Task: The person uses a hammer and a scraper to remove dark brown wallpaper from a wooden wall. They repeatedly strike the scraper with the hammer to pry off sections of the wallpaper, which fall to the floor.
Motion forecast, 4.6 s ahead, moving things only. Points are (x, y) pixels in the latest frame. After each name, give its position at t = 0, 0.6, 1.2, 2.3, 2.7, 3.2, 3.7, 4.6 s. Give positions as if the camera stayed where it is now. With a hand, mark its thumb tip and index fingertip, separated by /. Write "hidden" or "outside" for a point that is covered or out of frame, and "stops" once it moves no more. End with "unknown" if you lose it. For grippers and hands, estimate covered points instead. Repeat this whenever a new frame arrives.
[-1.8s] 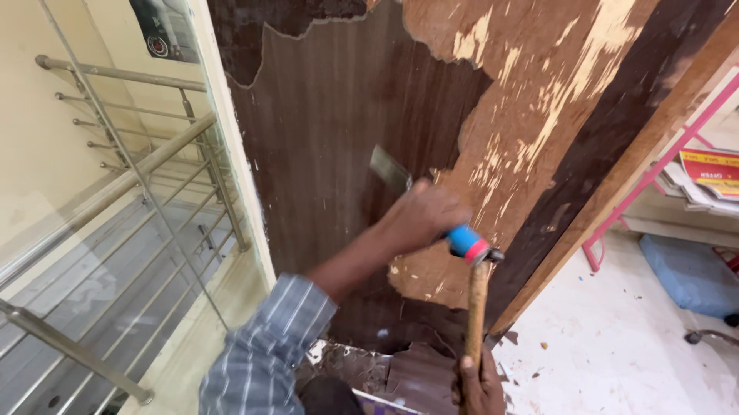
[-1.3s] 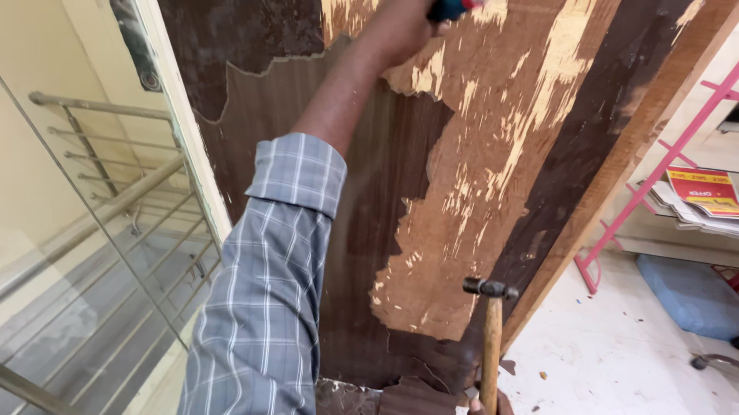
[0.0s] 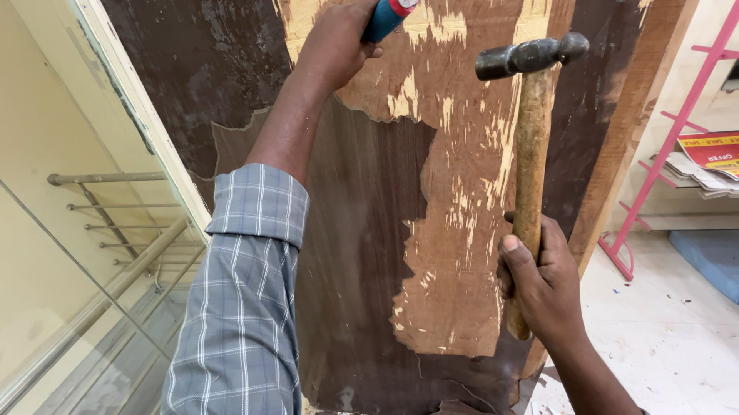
ball-peen hammer with wooden handle: (531, 156) (518, 154) (510, 143) (569, 101) (546, 107) (499, 120) (493, 122) (497, 103)
scraper with blue and red handle: (379, 25) (382, 30) (387, 37) (386, 41) (379, 50) (301, 96) (324, 77) (367, 43)
left hand: (380, 47)/outside (381, 42)/(381, 14) (383, 46)/(387, 20) (389, 52)/(378, 44) (384, 58)/(371, 51) (308, 109)/(301, 81) unknown
right hand: (510, 237)/(508, 217) (503, 232)/(502, 213) (501, 220)/(500, 206) (531, 132)/(536, 135) (514, 134)/(518, 138) (485, 167)/(488, 161) (482, 170)/(484, 162) (471, 146)/(479, 141)

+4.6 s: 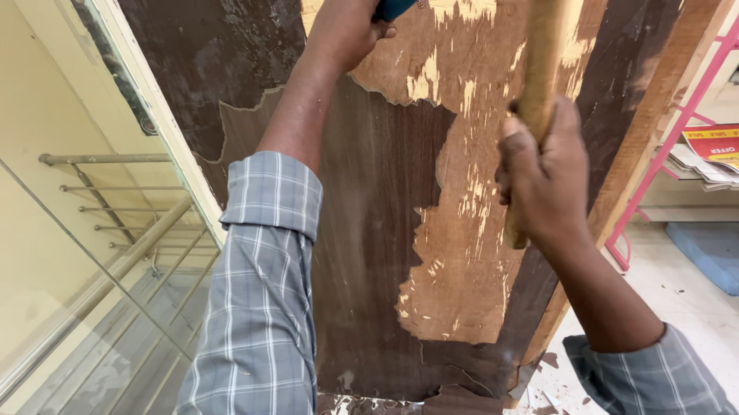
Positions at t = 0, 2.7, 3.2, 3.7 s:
ball-peen hammer with wooden handle: (539, 75) (578, 69) (506, 106) (545, 107)
scraper with blue and red handle: (388, 12) hidden (326, 58) hidden
right hand: (508, 121)/(515, 117) (535, 83)/(543, 83) (494, 149)/(500, 148) (526, 156)/(533, 148)

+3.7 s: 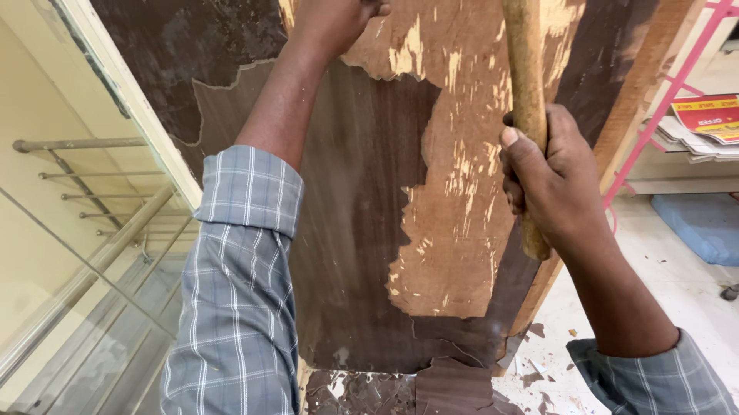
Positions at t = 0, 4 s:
ball-peen hammer with wooden handle: (527, 81) (471, 78)
right hand: (507, 133)/(515, 124) (470, 119)/(484, 122)

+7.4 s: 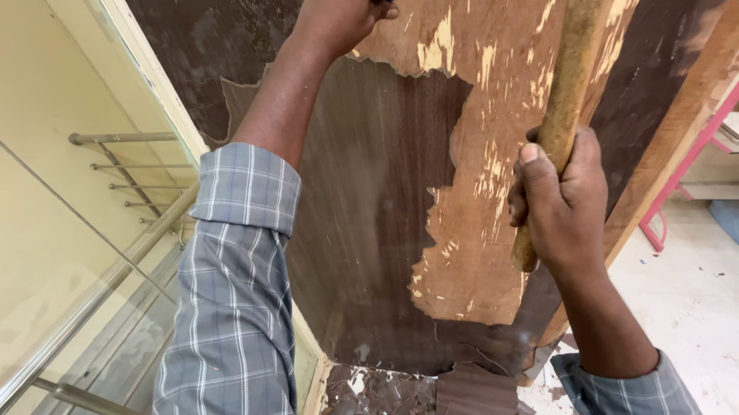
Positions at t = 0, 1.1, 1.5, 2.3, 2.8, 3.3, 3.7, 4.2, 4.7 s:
ball-peen hammer with wooden handle: (567, 98) (518, 80) (597, 76) (570, 80) (510, 82) (557, 59) (556, 66) (507, 69) (549, 62)
scraper with blue and red handle: hidden (356, 52) outside outside outside outside outside stops
left hand: (394, 6)/(381, 3) (352, 64)/(359, 43) (383, 4)/outside (388, 12)/outside (387, 9)/outside (391, 6)/outside (390, 6)/outside (396, 9)/outside (398, 10)/outside
right hand: (530, 148)/(537, 144) (499, 143)/(502, 145) (543, 134)/(550, 127) (525, 141)/(534, 136) (493, 135)/(501, 136) (508, 104)/(522, 103) (507, 106)/(514, 107) (498, 112)/(507, 113) (528, 105)/(536, 110)

